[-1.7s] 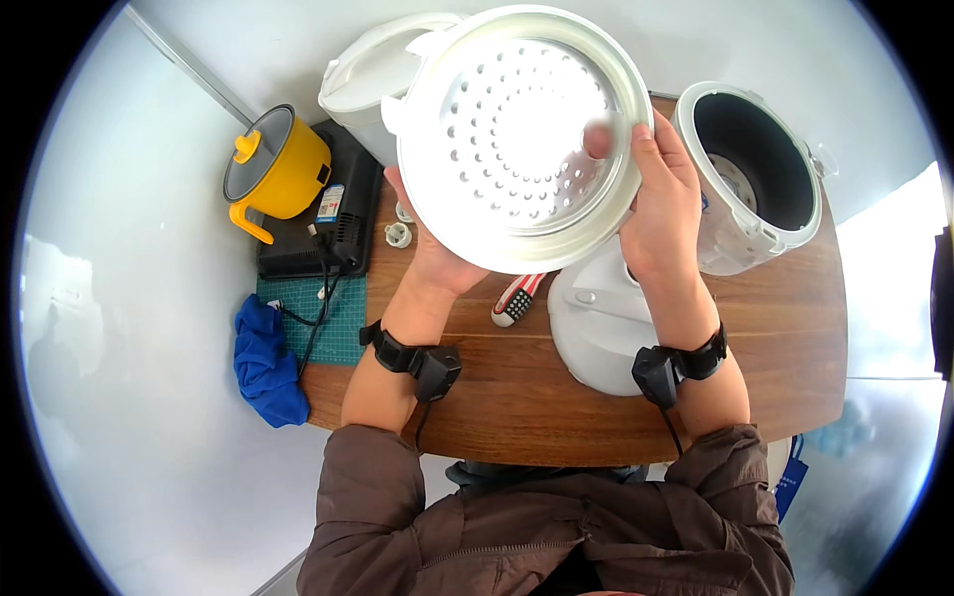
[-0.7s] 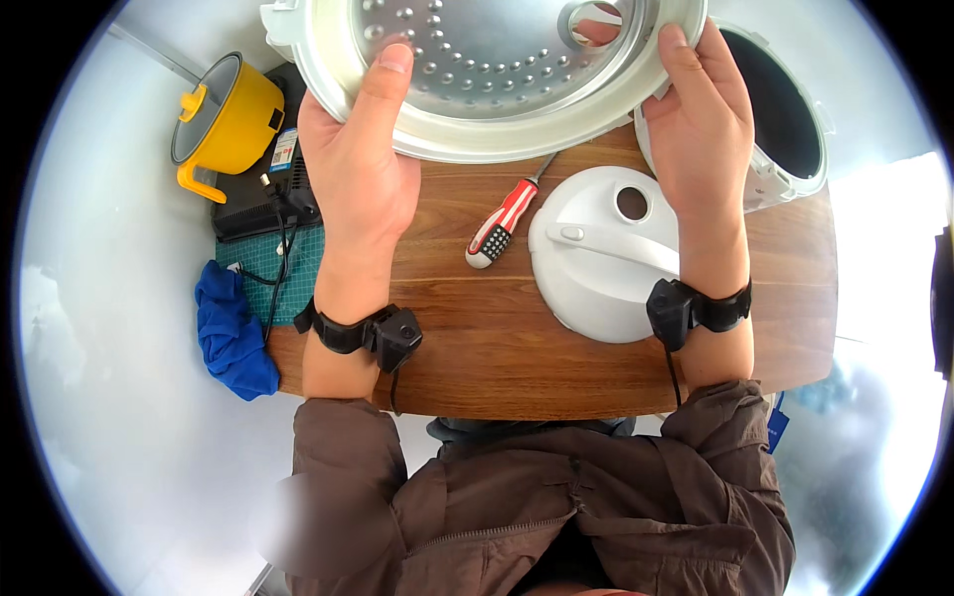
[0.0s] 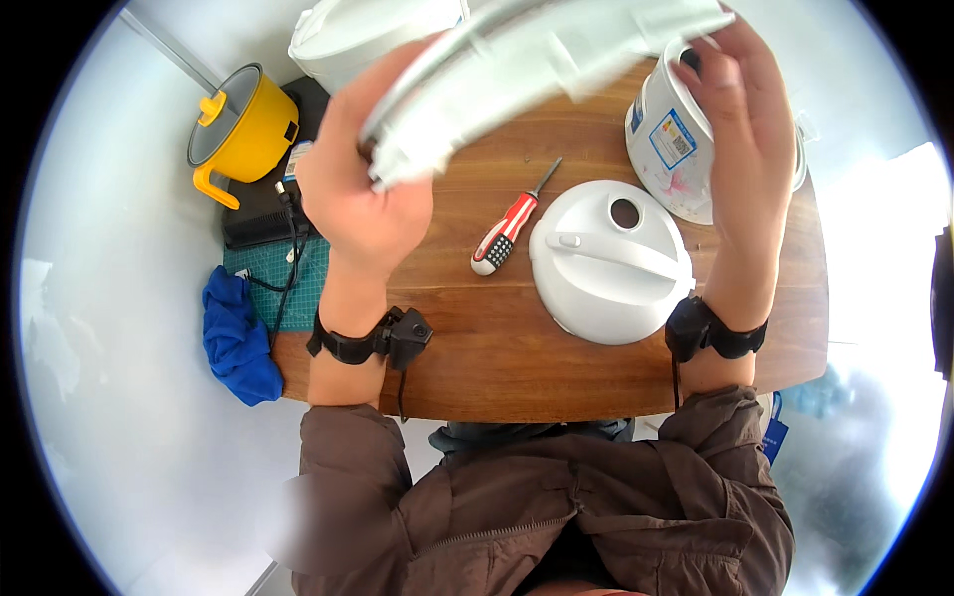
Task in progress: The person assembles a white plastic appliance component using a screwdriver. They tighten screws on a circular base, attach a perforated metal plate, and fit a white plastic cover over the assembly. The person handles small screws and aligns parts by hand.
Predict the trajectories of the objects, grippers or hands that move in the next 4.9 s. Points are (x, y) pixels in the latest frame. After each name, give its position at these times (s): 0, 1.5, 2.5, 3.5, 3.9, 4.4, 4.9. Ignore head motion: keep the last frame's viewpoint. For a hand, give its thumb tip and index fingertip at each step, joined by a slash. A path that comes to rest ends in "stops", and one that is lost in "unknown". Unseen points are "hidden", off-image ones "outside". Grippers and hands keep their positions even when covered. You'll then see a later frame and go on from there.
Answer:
round dimpled metal plate: (499, 30) (533, 89) (498, 95) (496, 94) (667, 36) (524, 81) (498, 93)
white plastic lid ring: (540, 63) (540, 117) (506, 90) (499, 93) (476, 84) (510, 82) (496, 86)
left hand: (437, 117)/(411, 54) (419, 104)/(456, 91) (432, 86)/(424, 65) (379, 76)/(420, 65) (357, 93)/(402, 90) (412, 102)/(440, 78) (397, 97)/(407, 87)
right hand: (737, 51)/(704, 15) (614, 84)/(586, 61) (647, 71)/(601, 48) (601, 80)/(593, 71) (731, 123)/(748, 97) (513, 188)/(492, 152) (576, 94)/(601, 36)

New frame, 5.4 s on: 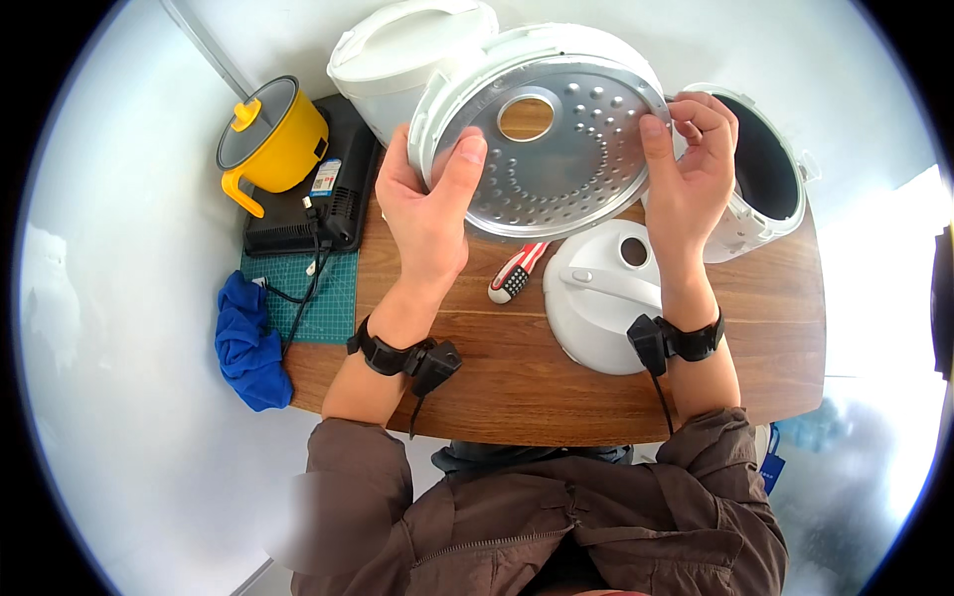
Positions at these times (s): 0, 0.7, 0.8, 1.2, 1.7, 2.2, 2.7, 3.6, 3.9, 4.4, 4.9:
round dimpled metal plate: (549, 149) (552, 144) (547, 146) (547, 144) (549, 139) (546, 131) (548, 142) (560, 142) (559, 142) (542, 140) (505, 124)
white plastic lid ring: (537, 127) (540, 130) (538, 131) (542, 137) (540, 128) (535, 121) (538, 128) (550, 132) (549, 132) (537, 138) (505, 129)
left hand: (475, 141)/(457, 126) (457, 131)/(457, 129) (448, 122)/(454, 121) (407, 116)/(452, 114) (406, 135)/(452, 125) (458, 129)/(454, 109) (458, 123)/(462, 109) (479, 141)/(478, 123) (480, 139)/(479, 117) (459, 121)/(462, 108) (415, 115)/(425, 101)
right hand: (649, 115)/(671, 108) (652, 129)/(667, 103) (650, 129)/(659, 103) (647, 129)/(653, 102) (649, 141)/(651, 126) (640, 126)/(655, 105) (649, 136)/(657, 119) (659, 136)/(670, 127) (654, 135)/(668, 125) (638, 121)/(644, 99) (594, 142)/(593, 112)

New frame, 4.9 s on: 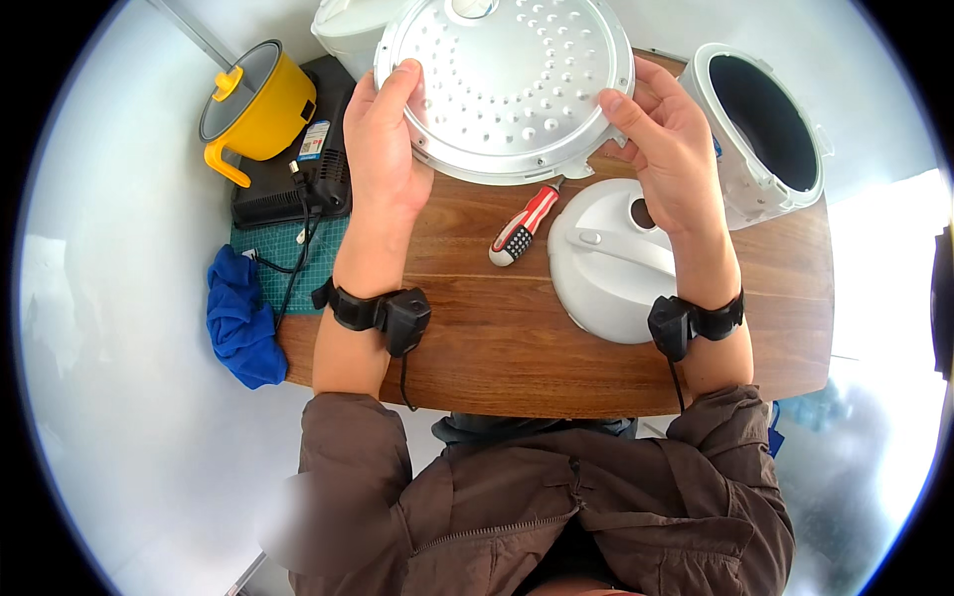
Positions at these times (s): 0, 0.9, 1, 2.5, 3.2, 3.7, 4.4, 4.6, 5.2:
round dimpled metal plate: (505, 72) (530, 63) (532, 66) (413, 74) (323, 127) (316, 166) (328, 156) (320, 153) (315, 162)
white plastic lid ring: (505, 77) (530, 66) (532, 69) (537, 62) (519, 50) (519, 46) (533, 49) stops
left hand: (405, 65)/(416, 52) (406, 58)/(427, 41) (409, 59)/(432, 44) (379, 64)/(419, 27) (362, 92)/(396, 22) (349, 96)/(397, 21) (356, 68)/(405, 13) (338, 76)/(404, 13) (351, 70)/(406, 12)
right hand: (606, 91)/(603, 62) (675, 94)/(621, 54) (673, 93)/(618, 55) (601, 124)/(590, 56) (630, 100)/(614, 57) (675, 76)/(626, 49) (705, 82)/(653, 54) (700, 84)/(650, 55) (621, 109)/(631, 63)

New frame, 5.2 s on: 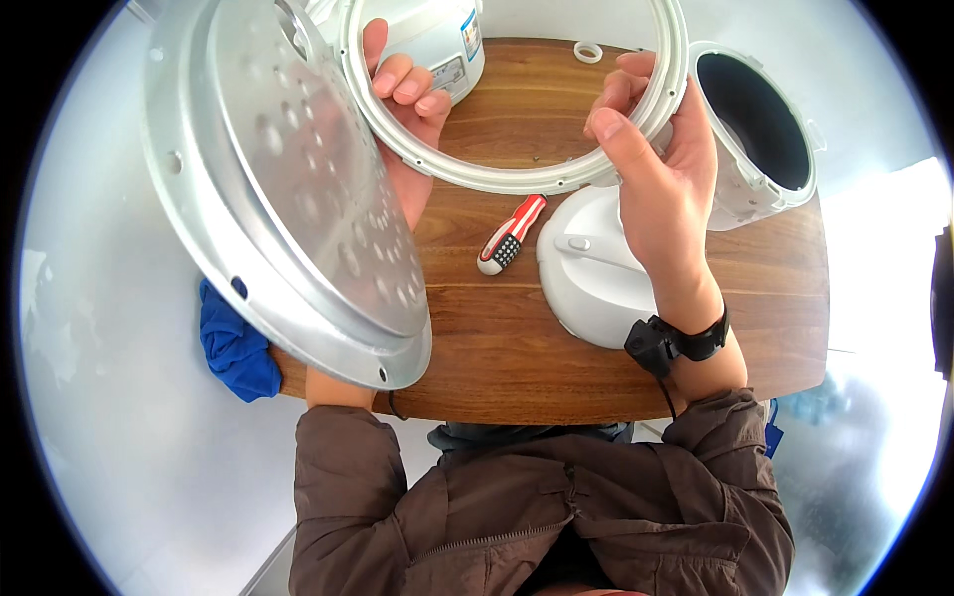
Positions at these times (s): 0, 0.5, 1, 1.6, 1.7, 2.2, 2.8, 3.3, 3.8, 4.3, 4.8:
round dimpled metal plate: (298, 179) (312, 174) (460, 76) (464, 74) (463, 77) (460, 71) (469, 75) (513, 64) (513, 58) (517, 64) (510, 81)
white plastic lid ring: (514, 60) (506, 57) (501, 70) (479, 59) (476, 61) (475, 64) (476, 68) (515, 64) (512, 60) (515, 65) (510, 93)
left hand: (330, 84)/(384, 22) (316, 98)/(380, 24) (336, 80)/(386, 46) (335, 82)/(365, 53) (333, 83)/(364, 53) unknown
right hand: (606, 114)/(616, 66) (617, 104)/(615, 63) (623, 101)/(618, 64) (601, 111)/(594, 63) (602, 113)/(593, 64) (584, 136)/(567, 77) (574, 122)/(577, 76) (645, 88)/(621, 61) (654, 86)/(626, 58) (662, 84)/(624, 56) (644, 86)/(611, 80)

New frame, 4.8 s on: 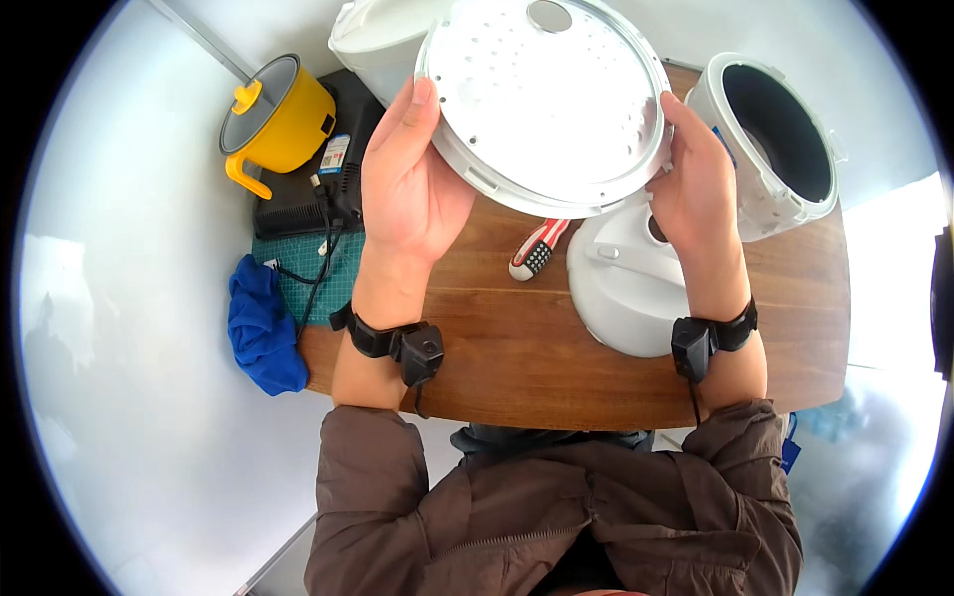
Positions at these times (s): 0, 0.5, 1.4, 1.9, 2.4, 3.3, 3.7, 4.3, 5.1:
round dimpled metal plate: (544, 92) (551, 117) (569, 125) (556, 106) (550, 63) (570, 119) (547, 126) (541, 110) (547, 113)
white plastic lid ring: (544, 104) (541, 134) (560, 142) (549, 115) (543, 61) (567, 82) (548, 140) (545, 109) (548, 109)
left hand: (416, 80)/(471, 50) (433, 74)/(485, 52) (485, 96)/(509, 61) (462, 89)/(474, 53) (456, 84)/(441, 56) (479, 117)/(420, 88) (460, 108)/(404, 44) (343, 94)/(429, 44) (414, 84)/(416, 51)
right hand: (673, 99)/(640, 92) (650, 106)/(616, 102) (636, 114)/(601, 111) (668, 96)/(641, 80) (671, 91)/(664, 66) (652, 125)/(704, 91) (655, 147)/(713, 153) (654, 191)/(665, 206) (634, 163)/(632, 193)

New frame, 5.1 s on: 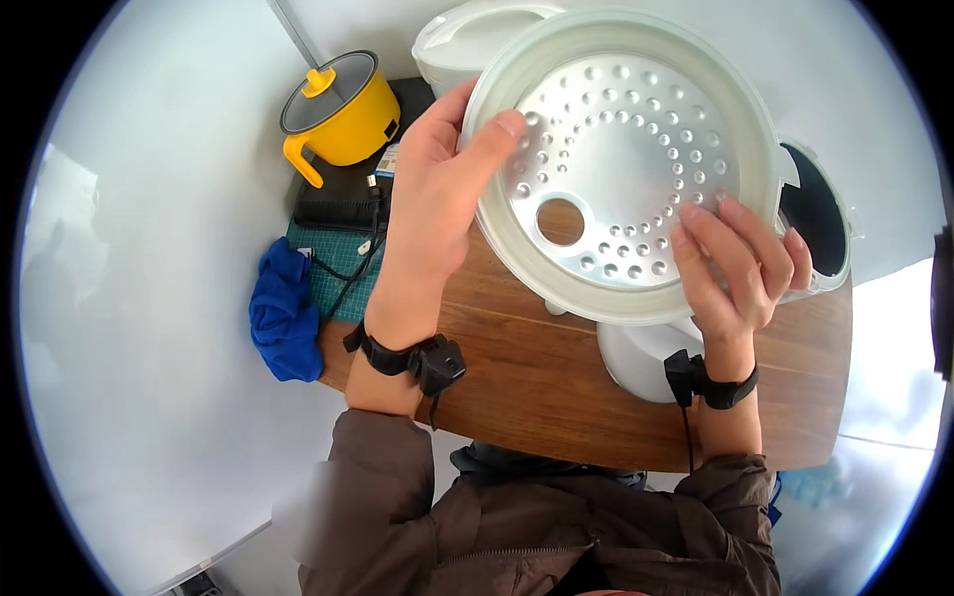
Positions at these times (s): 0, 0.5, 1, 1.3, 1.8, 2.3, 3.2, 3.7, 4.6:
round dimpled metal plate: (622, 170) (605, 184) (601, 186) (597, 186) (594, 193) (593, 195) (591, 203) (600, 198) (596, 186)
white plastic lid ring: (623, 167) (606, 180) (603, 183) (599, 183) (594, 187) (593, 191) (591, 198) (600, 196) (598, 190)
left hand: (514, 117)/(513, 85) (505, 123)/(491, 81) (493, 125)/(481, 81) (492, 125)/(481, 84) (486, 140)/(481, 99) (476, 142)/(473, 101) (471, 143)/(472, 91) (479, 102)/(503, 88) (419, 88)/(489, 89)
right hand: (683, 226)/(678, 252) (666, 236)/(663, 271) (659, 239)/(659, 275) (657, 241)/(656, 275) (650, 244)/(662, 287) (654, 245)/(666, 282) (664, 263)/(669, 282) (674, 243)/(673, 263) (670, 214)/(685, 210)

